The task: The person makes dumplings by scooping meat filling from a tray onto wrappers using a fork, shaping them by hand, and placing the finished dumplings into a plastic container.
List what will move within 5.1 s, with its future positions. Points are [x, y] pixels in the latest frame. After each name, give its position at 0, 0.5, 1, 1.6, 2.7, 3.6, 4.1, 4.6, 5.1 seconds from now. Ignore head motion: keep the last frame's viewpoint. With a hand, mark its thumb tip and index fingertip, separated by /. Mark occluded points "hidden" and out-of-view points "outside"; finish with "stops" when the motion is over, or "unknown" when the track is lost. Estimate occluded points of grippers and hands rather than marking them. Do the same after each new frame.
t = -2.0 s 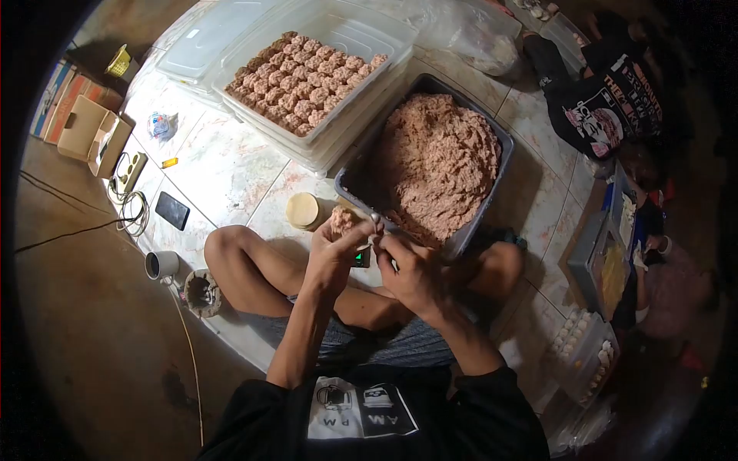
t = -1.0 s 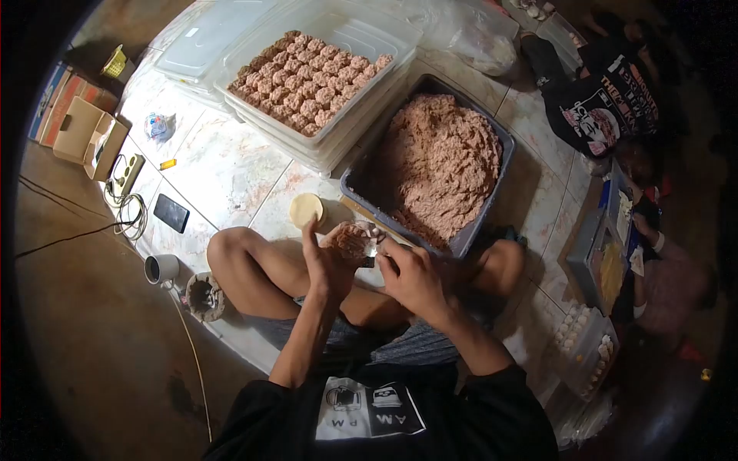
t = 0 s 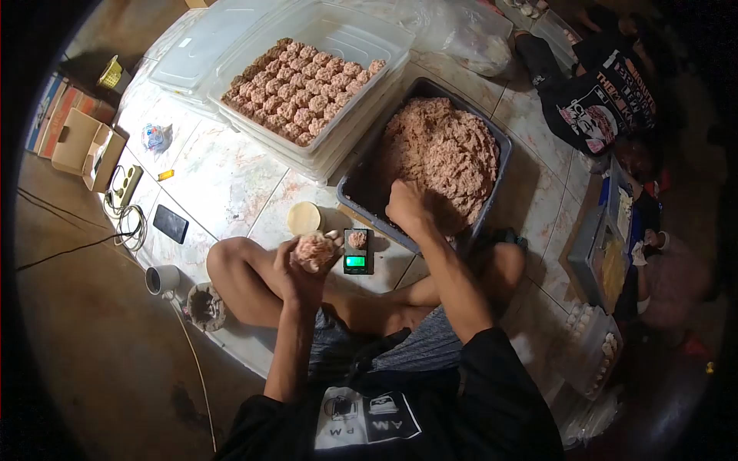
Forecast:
blue-handled fork: [401, 219] [394, 230] [385, 243] [380, 246] [414, 262] [423, 264] [415, 278] [438, 244] [426, 249]
meat dumpling: [315, 250] [356, 256] [338, 230] [352, 239] [374, 243] [371, 250] [375, 246] [362, 235] [368, 232]
left hand: [291, 238]/[320, 229] [335, 243]/[368, 239] [288, 216]/[337, 207] [306, 219]/[355, 217] [388, 252]/[377, 232] [407, 259]/[379, 224] [412, 264]/[388, 242] [396, 254]/[379, 241] [394, 246]/[379, 234]
right hand: [394, 201]/[395, 197] [388, 180]/[388, 177] [394, 255]/[397, 250] [381, 259]/[384, 257] [419, 249]/[412, 246] [418, 269]/[416, 260] [416, 274]/[416, 268] [441, 257]/[448, 257] [440, 250]/[447, 257]

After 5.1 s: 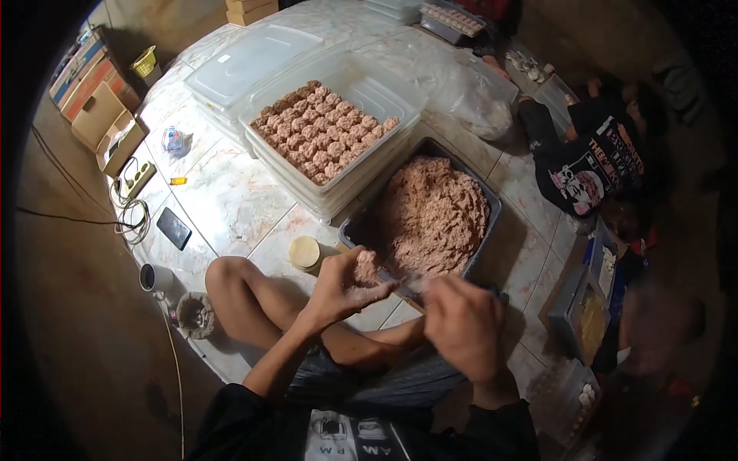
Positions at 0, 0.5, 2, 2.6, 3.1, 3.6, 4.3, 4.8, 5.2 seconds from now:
blue-handled fork: [416, 284] [429, 288] [454, 284] [454, 284] [454, 284] [445, 274] [438, 276] [450, 278] [408, 283]
meat dumpling: [366, 269] [369, 272] [281, 278] [297, 261] [347, 276] [351, 283] [351, 284] [344, 278] [357, 288]
left hand: [387, 283]/[375, 272] [390, 289]/[379, 279] [309, 259]/[291, 279] [328, 253]/[308, 250] [350, 286]/[351, 269] [354, 287]/[349, 257] [363, 295]/[349, 252] [366, 276]/[353, 275] [373, 294]/[360, 294]
right hand: [427, 286]/[433, 293] [427, 299]/[439, 302] [345, 284]/[341, 274] [376, 94]/[401, 108] [411, 158]/[426, 153] [450, 284]/[451, 284] [446, 278]/[446, 278] [458, 281]/[452, 265] [429, 301]/[418, 287]

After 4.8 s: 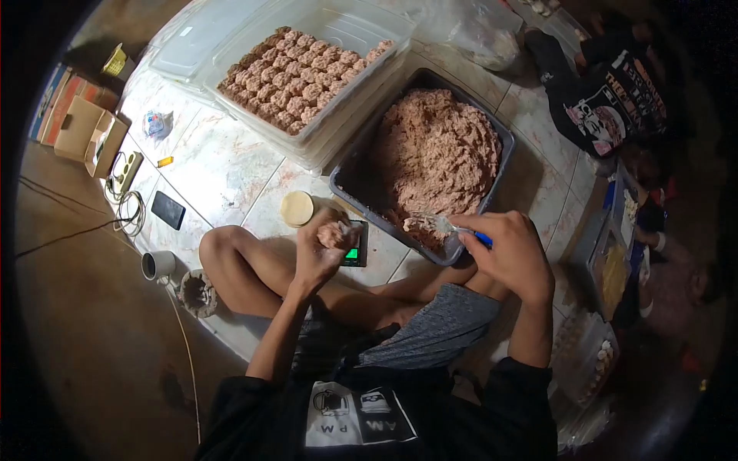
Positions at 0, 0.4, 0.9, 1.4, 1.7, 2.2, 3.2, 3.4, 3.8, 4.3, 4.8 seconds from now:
blue-handled fork: [455, 229] [399, 243] [353, 258] [374, 266] [448, 239] [449, 222] stops
meat dumpling: [336, 235] [348, 247] [344, 243] [345, 248] [275, 223] [350, 205] [391, 47] [394, 37] stops
left hand: [361, 230]/[346, 231] [368, 251]/[353, 254] [362, 249]/[358, 234] [377, 245]/[357, 238] [298, 205]/[288, 214] [304, 218]/[274, 164] [265, 177]/[267, 186] [264, 174]/[268, 185] [278, 179]/[278, 191] [277, 182]/[278, 193] [313, 213]/[300, 204]
right hand: [466, 233]/[458, 213] [428, 262]/[414, 246] [381, 273]/[372, 258] [403, 285]/[395, 270] [456, 245]/[454, 229] [340, 236]/[318, 209] [360, 42]/[380, 40] [298, 160]/[309, 144] [346, 290]/[360, 283] [342, 297]/[360, 283] [339, 296]/[358, 283]

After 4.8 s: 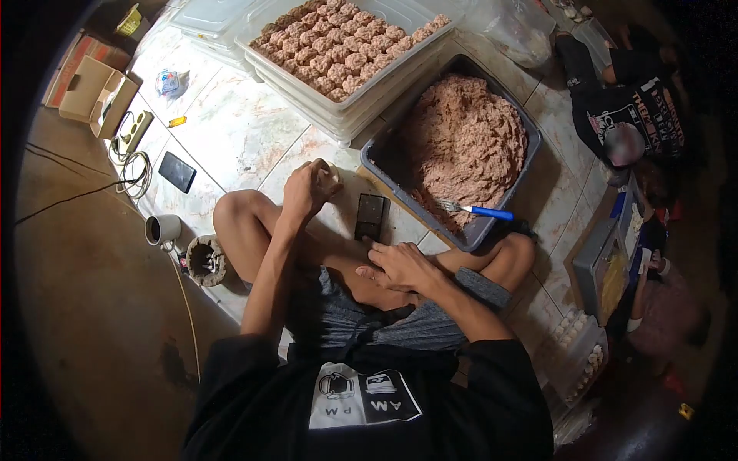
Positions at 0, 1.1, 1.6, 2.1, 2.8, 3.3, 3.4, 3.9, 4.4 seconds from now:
blue-handled fork: [475, 210] hidden hidden hidden [505, 217] [469, 216] [496, 218] [484, 218] [452, 225]
meat dumpling in round wrapper: hidden hidden [314, 175] [320, 173] [371, 183] [396, 195] [357, 190] [356, 203] [396, 190]
left hand: [338, 185]/[324, 174] [315, 166]/[311, 166] [299, 155]/[313, 151] [310, 156]/[327, 150] [362, 168]/[375, 158] [420, 196]/[409, 190] [384, 182]/[378, 188] [334, 179]/[365, 177] [353, 166]/[406, 168]
right hand: [360, 272]/[377, 261] [477, 212]/[471, 204] [467, 227]/[467, 225] [483, 219]/[483, 221] [510, 223]/[501, 208] [497, 235]/[489, 227] [514, 233]/[509, 225] [490, 219]/[484, 211] [472, 241]/[471, 228]

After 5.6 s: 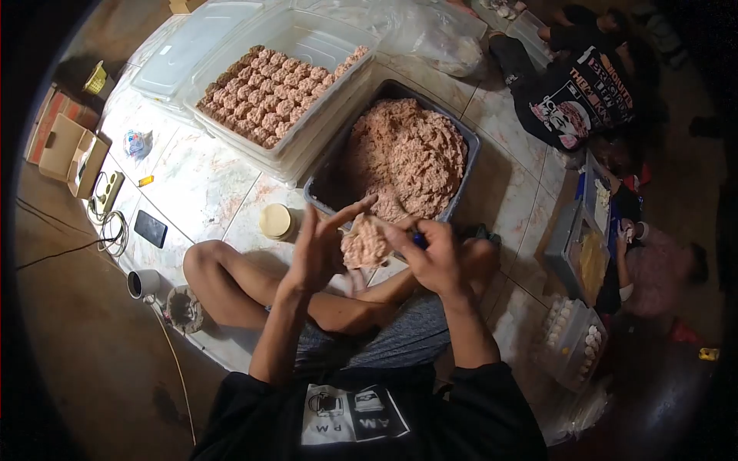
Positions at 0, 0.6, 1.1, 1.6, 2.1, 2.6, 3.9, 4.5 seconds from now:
blue-handled fork: [413, 236] [403, 259] [408, 252] [398, 251] [394, 255] [421, 230] [461, 197] [420, 241]
meat dumpling in round wrapper: [364, 244] [373, 241] [361, 212] [359, 244] [355, 226] [358, 212] [351, 216] [385, 224]
left hand: [305, 196]/[375, 205] [386, 245]/[379, 225] [401, 242]/[379, 201] [381, 249]/[371, 229] [388, 251]/[369, 225] [378, 234]/[363, 220] [376, 234]/[364, 218] [387, 233]/[383, 218]
right hand: [389, 228]/[390, 233] [399, 258]/[389, 246] [414, 257]/[414, 252] [406, 258]/[406, 256] [402, 257]/[404, 259] [428, 246]/[429, 247] [469, 203]/[472, 203] [424, 247]/[432, 246]

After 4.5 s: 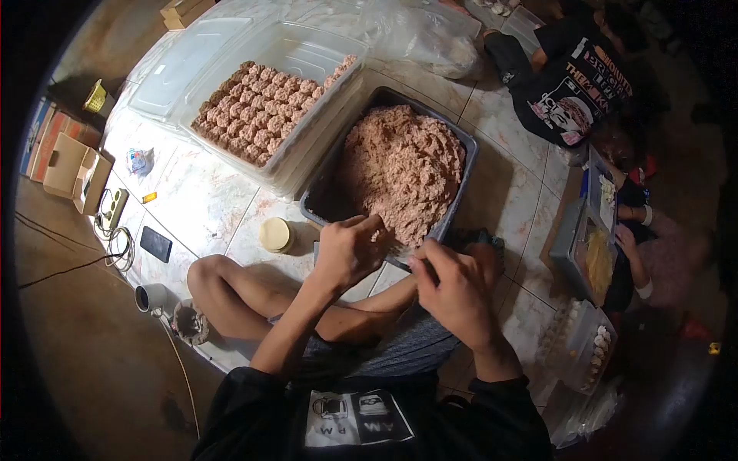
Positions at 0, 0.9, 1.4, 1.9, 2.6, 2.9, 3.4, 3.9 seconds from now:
blue-handled fork: [411, 255] [396, 251] [390, 259] [432, 240] [426, 248] [442, 238] [442, 227] [446, 212]
meat dumpling in round wrapper: [378, 236] [357, 241] [355, 244] [355, 244] [240, 259] [215, 250] [310, 249] [317, 252]
left hand: [380, 245]/[375, 231] [362, 245]/[357, 228] [374, 252]/[367, 236] [374, 250]/[365, 240] [304, 243]/[285, 252] [284, 230]/[273, 240] [325, 257]/[321, 244] [332, 260]/[317, 235]
right hand: [414, 261]/[422, 259] [400, 258]/[411, 260] [403, 261]/[411, 260] [440, 238]/[446, 238] [427, 252]/[432, 248] [437, 234]/[443, 237] [416, 241]/[415, 241] [414, 230]/[413, 230]

